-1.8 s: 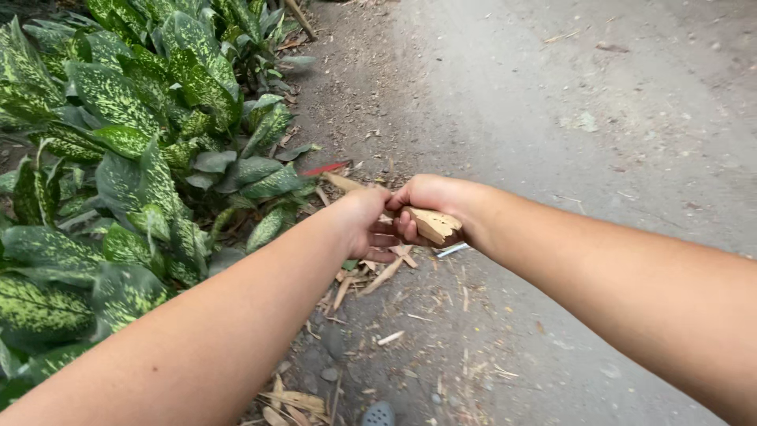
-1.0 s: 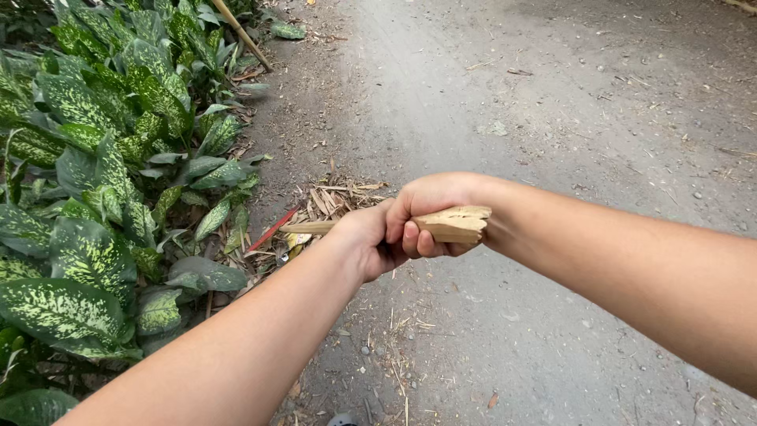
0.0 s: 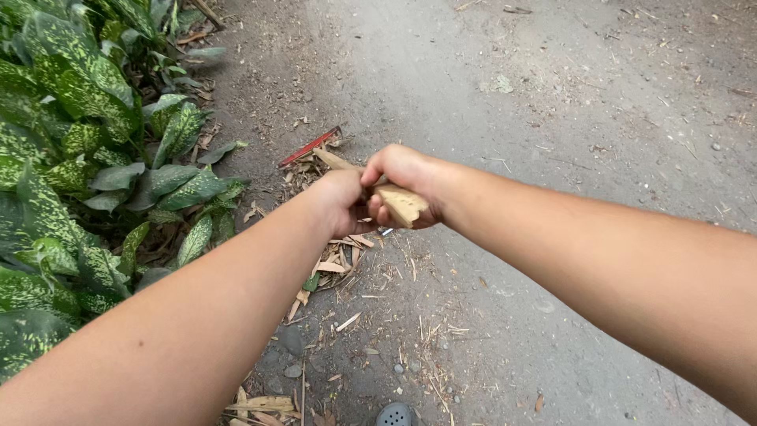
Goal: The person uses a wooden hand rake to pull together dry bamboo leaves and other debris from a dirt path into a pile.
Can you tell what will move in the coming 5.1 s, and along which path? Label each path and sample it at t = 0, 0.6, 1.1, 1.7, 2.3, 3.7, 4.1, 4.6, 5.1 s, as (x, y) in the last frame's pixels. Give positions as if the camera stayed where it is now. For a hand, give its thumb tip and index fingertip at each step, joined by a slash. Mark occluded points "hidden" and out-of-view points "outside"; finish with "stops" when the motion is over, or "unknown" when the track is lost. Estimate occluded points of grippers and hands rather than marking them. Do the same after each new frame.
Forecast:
wooden-handled rake with red head: (343, 164) (344, 177) (382, 286) (407, 411) (330, 191) outside outside (253, 341) (274, 271)
pile of dry bamboo leaves and debris: (334, 254) (316, 190) (324, 305) outside outside (323, 376) stops
left hand: (370, 177)/(385, 181) (388, 202)/(393, 217) (445, 301)/(454, 325) (515, 350)/(540, 372) (384, 191)/(396, 202) (446, 383)/(463, 399) outside (345, 283)/(363, 301) (327, 275)/(348, 285)
right hand: (368, 176)/(370, 190) (386, 206)/(384, 215) (451, 322)/(449, 343) (514, 418)/outside (373, 203)/(379, 218) outside outside (319, 352)/(341, 374) (330, 297)/(333, 309)

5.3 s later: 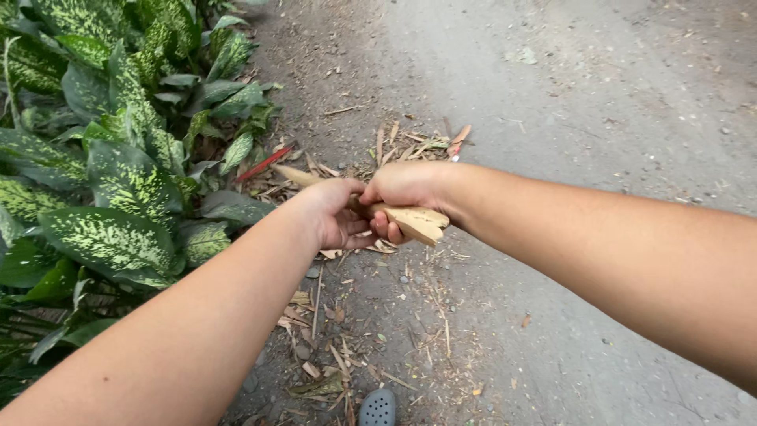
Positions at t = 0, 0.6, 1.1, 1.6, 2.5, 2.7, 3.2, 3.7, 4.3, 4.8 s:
wooden-handled rake with red head: (305, 179) (327, 300) (355, 385) (340, 230) (354, 219) (369, 254) outside (380, 298) (369, 153) (343, 89)
pile of dry bamboo leaves and debris: (343, 175) (365, 268) (383, 338) (383, 338) (369, 183) (365, 194) (374, 285) stops
left hand: (365, 188)/(377, 202) (428, 279)/(443, 301) (464, 287)/(486, 294) (424, 190)/(445, 201) (434, 213)/(446, 228) (453, 245)/(470, 261) (543, 361)/(550, 377) (479, 246)/(499, 261) (428, 153)/(439, 165) (403, 87)/(410, 97)
right hand: (361, 202)/(369, 210) (419, 317)/(435, 335) outside (424, 245)/(453, 255) (437, 232)/(443, 244) (470, 279)/(473, 293) outside (501, 356)/(533, 373) (424, 180)/(436, 183) (397, 98)/(401, 101)

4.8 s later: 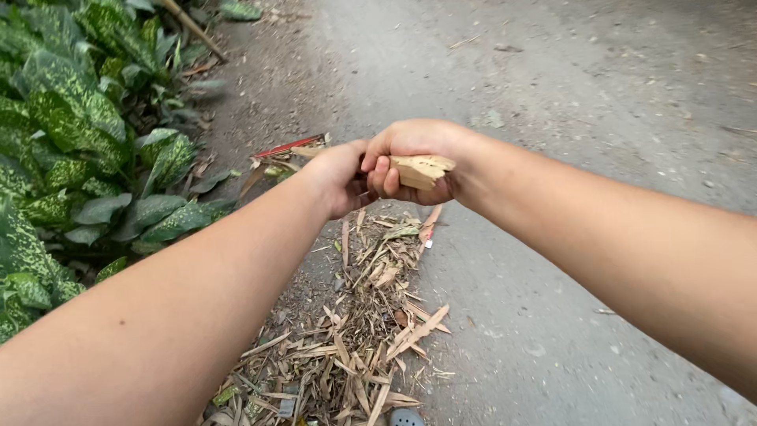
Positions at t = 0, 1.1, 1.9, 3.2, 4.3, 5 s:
wooden-handled rake with red head: (312, 153) (335, 169) (371, 267) (315, 173) (323, 281) (313, 173)
left hand: (374, 146)/(381, 155) (386, 182)/(396, 196) (443, 244)/(460, 253) (354, 177)/(360, 187) (405, 243)/(415, 253) (360, 181)/(369, 187)
right hand: (367, 162)/(372, 165) (386, 189)/(389, 193) (430, 298)/(438, 297) (366, 195)/(371, 197) (406, 309)/(425, 306) (359, 204)/(363, 203)

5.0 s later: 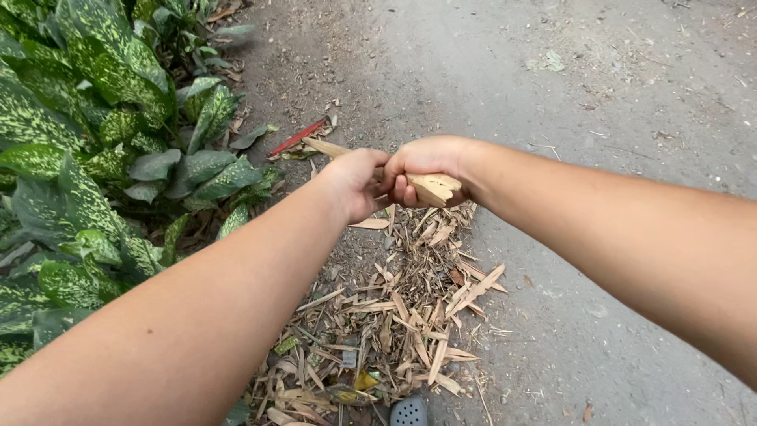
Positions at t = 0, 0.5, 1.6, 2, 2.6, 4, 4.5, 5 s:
wooden-handled rake with red head: (336, 150) (324, 182) (339, 342) (301, 171) (318, 203) (319, 267) (314, 189) (365, 273)
left hand: (388, 158)/(397, 163) (392, 185)/(400, 198) (449, 258)/(460, 265) (382, 148)/(391, 151) (406, 185)/(417, 193) (422, 208)/(434, 220) (386, 157)/(406, 177) (473, 235)/(489, 260)
right hand: (387, 184)/(392, 183) (399, 221)/(403, 216) (474, 391)/(505, 388) (376, 181)/(386, 177) (406, 206)/(412, 206) (417, 280)/(433, 275) (381, 185)/(390, 188) (464, 287)/(477, 291)

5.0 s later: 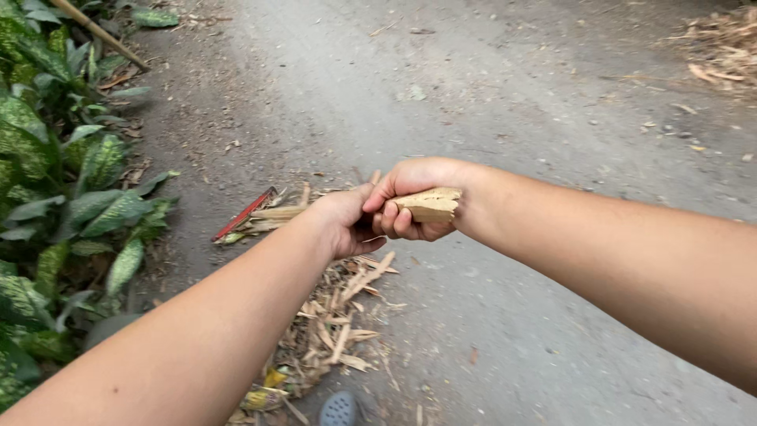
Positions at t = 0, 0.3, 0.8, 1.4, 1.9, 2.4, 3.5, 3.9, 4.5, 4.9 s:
wooden-handled rake with red head: (293, 213) (350, 270) (377, 258) (339, 144) (326, 135) (368, 195) (411, 246) (339, 144) (330, 136) (343, 149)
pile of dry bamboo leaves and debris: (325, 310) (325, 310) (325, 310) (325, 310) (325, 310) (304, 233) (318, 276) stops
left hand: (377, 184)/(390, 203) (433, 226)/(443, 236) (465, 213)/(473, 226) (396, 136)/(398, 147) (375, 137)/(386, 149) (439, 201)/(448, 217) (484, 217)/(495, 228) (398, 142)/(404, 153) (386, 143)/(395, 154) (405, 153)/(416, 169)
right hand: (367, 207)/(377, 209) (437, 273)/(451, 274) (486, 271)/(494, 267) (391, 160)/(402, 156) (361, 144)/(369, 150) (425, 217)/(435, 223) (499, 277)/(513, 280) (387, 164)/(401, 162) (371, 152)/(382, 149) (393, 169)/(404, 167)

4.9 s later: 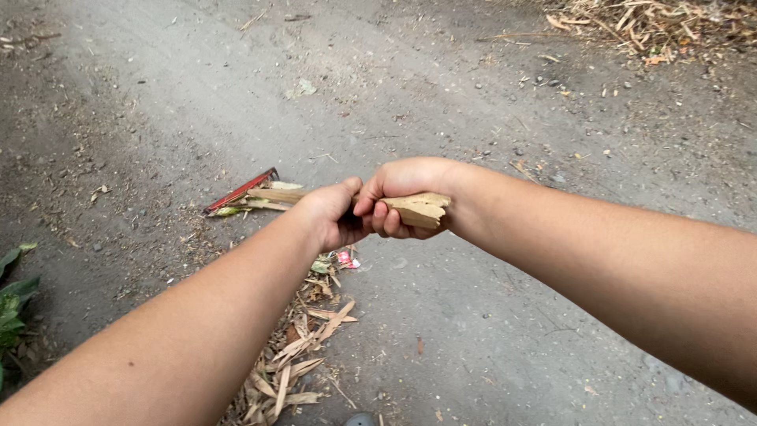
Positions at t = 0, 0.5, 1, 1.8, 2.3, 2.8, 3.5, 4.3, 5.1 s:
wooden-handled rake with red head: (291, 195) (368, 276) (433, 345) (312, 218) (343, 245) (463, 370) (509, 344) (458, 392) outside
pile of dry bamboo leaves and debris: (293, 331) (275, 338) (295, 375) (295, 375) (247, 316) outside outside outside outside
left hand: (359, 182)/(375, 198) (445, 247)/(458, 263) (500, 269)/(518, 281) (379, 194)/(391, 202) (415, 226)/(427, 245) (529, 308)/(545, 320) (572, 292)/(581, 303) (522, 346)/(541, 365) (549, 335)/(550, 349)
right hand: (358, 214)/(370, 211) (450, 299)/(464, 299) (570, 361)/(586, 361) (385, 225)/(399, 223) (423, 263)/(437, 269) (578, 412)/(595, 412) (642, 396)/(660, 404) outside outside

